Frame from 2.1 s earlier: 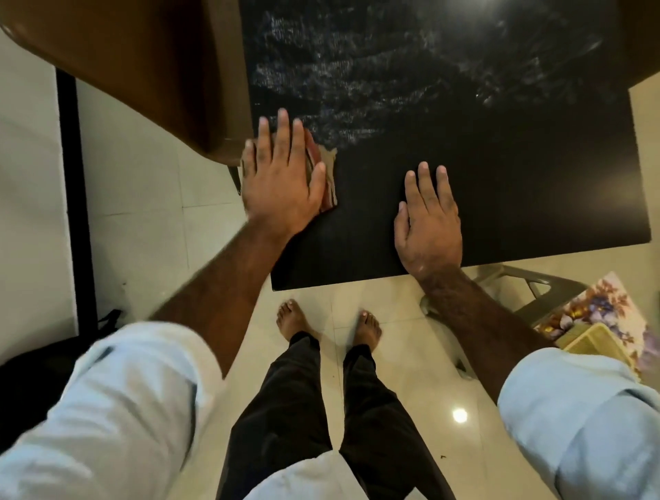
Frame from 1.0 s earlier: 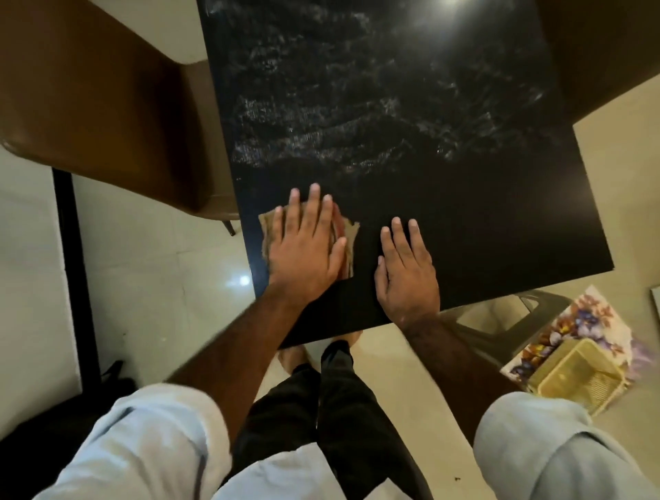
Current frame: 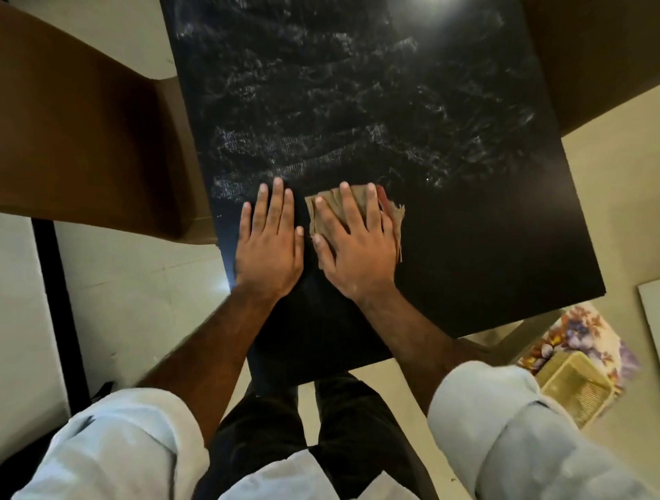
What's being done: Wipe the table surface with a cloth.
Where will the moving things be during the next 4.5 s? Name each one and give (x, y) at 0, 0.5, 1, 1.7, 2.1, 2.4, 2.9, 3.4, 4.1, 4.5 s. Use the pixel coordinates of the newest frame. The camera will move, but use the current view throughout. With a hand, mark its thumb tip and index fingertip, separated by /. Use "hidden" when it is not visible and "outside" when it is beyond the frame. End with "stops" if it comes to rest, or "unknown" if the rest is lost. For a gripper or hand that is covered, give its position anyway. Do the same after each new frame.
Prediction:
tan cloth with red stripe: (355, 224) (378, 207) (442, 184) (512, 210) (534, 156) (566, 166) (527, 193) (464, 200) (410, 219) (334, 172)
left hand: (300, 223)/(281, 185) (297, 223)/(280, 186) (381, 201)/(364, 163) (432, 207)/(418, 165) (433, 206)/(421, 165) (433, 205)/(420, 165) (432, 206)/(417, 164) (384, 195)/(358, 156) (319, 224)/(291, 186) (264, 230)/(224, 206)
right hand: (319, 236)/(326, 196) (342, 214)/(353, 175) (406, 190)/(417, 153) (472, 213)/(489, 174) (498, 151)/(521, 118) (535, 158)/(559, 131) (487, 201)/(505, 159) (429, 214)/(436, 172) (374, 234)/(379, 192) (296, 182)/(306, 144)

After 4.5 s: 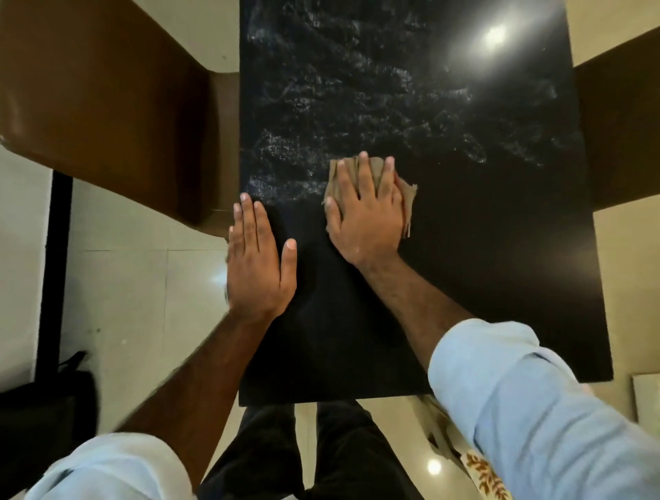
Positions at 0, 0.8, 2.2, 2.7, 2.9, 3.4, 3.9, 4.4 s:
tan cloth with red stripe: (369, 197) (297, 237) (255, 115) (274, 48) (268, 151) (300, 65) (342, 92) (337, 120)
left hand: (289, 238)/(254, 205) (233, 221)/(232, 198) (272, 132)/(267, 84) (286, 60)/(282, 27) (279, 174)/(282, 132) (311, 78)/(311, 41) (349, 112)/(364, 82) (337, 141)/(358, 113)
right hand: (331, 198)/(348, 165) (259, 248)/(272, 205) (325, 140)/(335, 128) (332, 163)/(343, 156) (345, 172)/(350, 157) (348, 170)/(351, 158) (350, 161)/(357, 156) (357, 160)/(353, 163)

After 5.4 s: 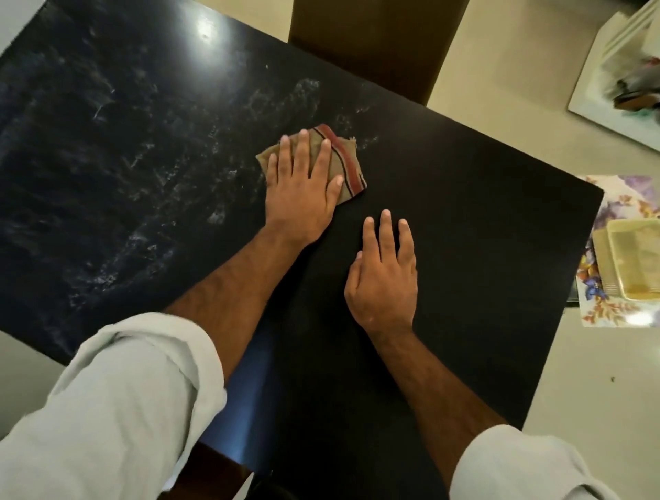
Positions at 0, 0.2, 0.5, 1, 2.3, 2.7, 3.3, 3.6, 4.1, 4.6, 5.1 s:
tan cloth with red stripe: (315, 167) (308, 230) (344, 135) (365, 151) (239, 211) (250, 159) (267, 188) (253, 202) (104, 380) (217, 433) (345, 490)
left hand: (337, 175)/(320, 140) (328, 246)/(316, 205) (369, 143)/(360, 107) (389, 161)/(383, 121) (260, 223)/(245, 188) (272, 165)/(258, 130) (292, 195)/(278, 158) (277, 212)/(263, 174) (126, 386)/(97, 348) (249, 444)/(219, 398) outside/(365, 476)
right hand: (361, 256)/(376, 221) (362, 260)/(376, 220) (361, 254)/(378, 220) (362, 253)/(378, 222) (364, 251)/(382, 222) (360, 252)/(379, 223) (365, 253)/(380, 222) (361, 254)/(377, 223) (356, 258)/(374, 225) (266, 407)/(260, 370) outside/(374, 453)

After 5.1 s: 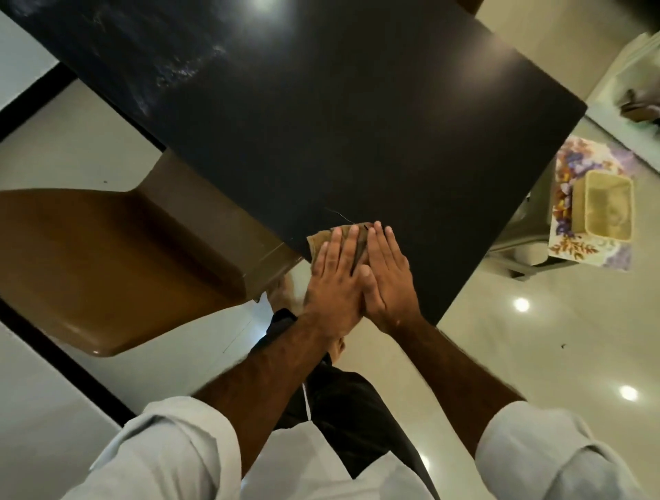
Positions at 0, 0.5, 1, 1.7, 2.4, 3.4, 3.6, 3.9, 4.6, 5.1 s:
tan cloth with red stripe: (345, 258) (390, 288) (304, 274) outside outside (108, 1) (107, 11) (133, 27) (147, 50) (105, 57)
left hand: (379, 299)/(366, 237) (339, 266)/(332, 227) (246, 258)/(237, 202) outside outside outside outside outside outside outside
right hand: (365, 261)/(375, 230) (361, 316)/(395, 260) (291, 294)/(303, 248) outside outside (81, 9)/(115, 6) outside/(123, 12) (111, 10)/(153, 15) (129, 34)/(169, 44) (88, 41)/(129, 53)

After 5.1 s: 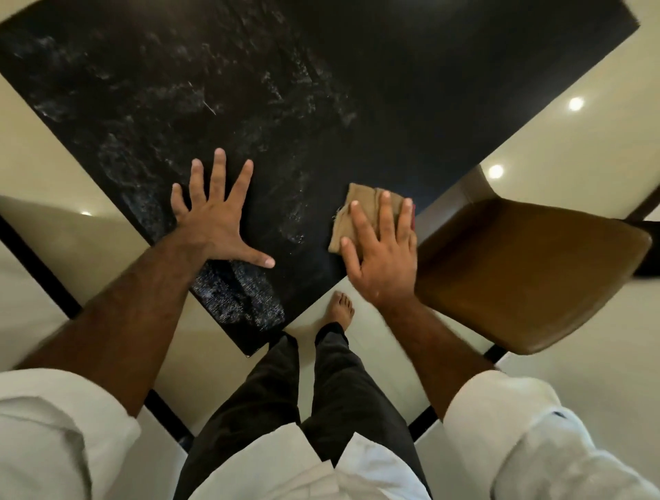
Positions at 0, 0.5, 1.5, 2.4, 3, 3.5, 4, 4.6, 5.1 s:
tan cloth with red stripe: (372, 222) (344, 254) (303, 107) (304, 101) (306, 85) (286, 65) (289, 99) (294, 218) (259, 275)
left hand: (282, 268)/(248, 158) (273, 276)/(247, 159) (245, 253)/(212, 133) (238, 193)/(187, 85) (230, 152)/(183, 62) (226, 158)/(184, 60) (231, 230)/(209, 128) (309, 238)/(283, 184) (287, 285)/(270, 243)
right hand: (347, 238)/(364, 201) (315, 275)/(326, 234) (277, 129)/(282, 94) (279, 127)/(280, 86) (282, 109)/(286, 63) (263, 88)/(272, 47) (260, 118)/(273, 83) (337, 180)/(333, 147) (339, 189)/(333, 156)

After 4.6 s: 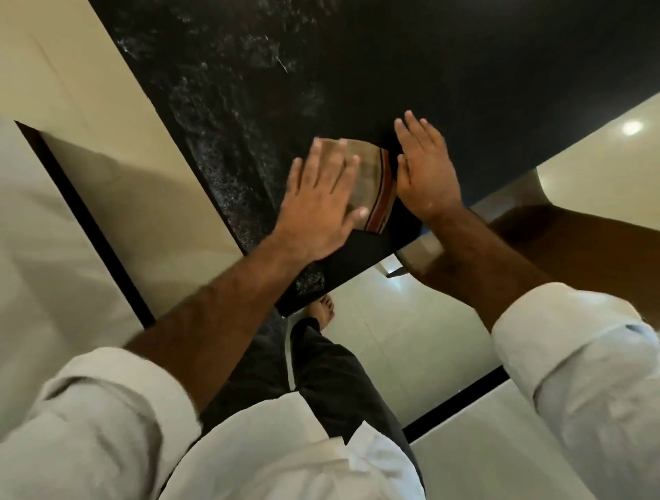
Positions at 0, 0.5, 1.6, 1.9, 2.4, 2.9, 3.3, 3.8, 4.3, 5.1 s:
tan cloth with red stripe: (354, 185) (309, 237) (276, 284) (290, 251) (249, 200) (223, 165) (267, 246) (212, 141) (221, 103) (294, 137)
left hand: (365, 208)/(349, 149) (335, 251)/(324, 208) (297, 304)/(292, 258) (318, 266)/(307, 220) (279, 206)/(248, 163) (253, 168)/(218, 130) (298, 255)/(269, 211) (244, 147)/(210, 108) (248, 113)/(229, 70) (319, 155)/(315, 107)
right hand: (402, 153)/(402, 119) (401, 164)/(399, 130) (370, 180)/(373, 153) stops

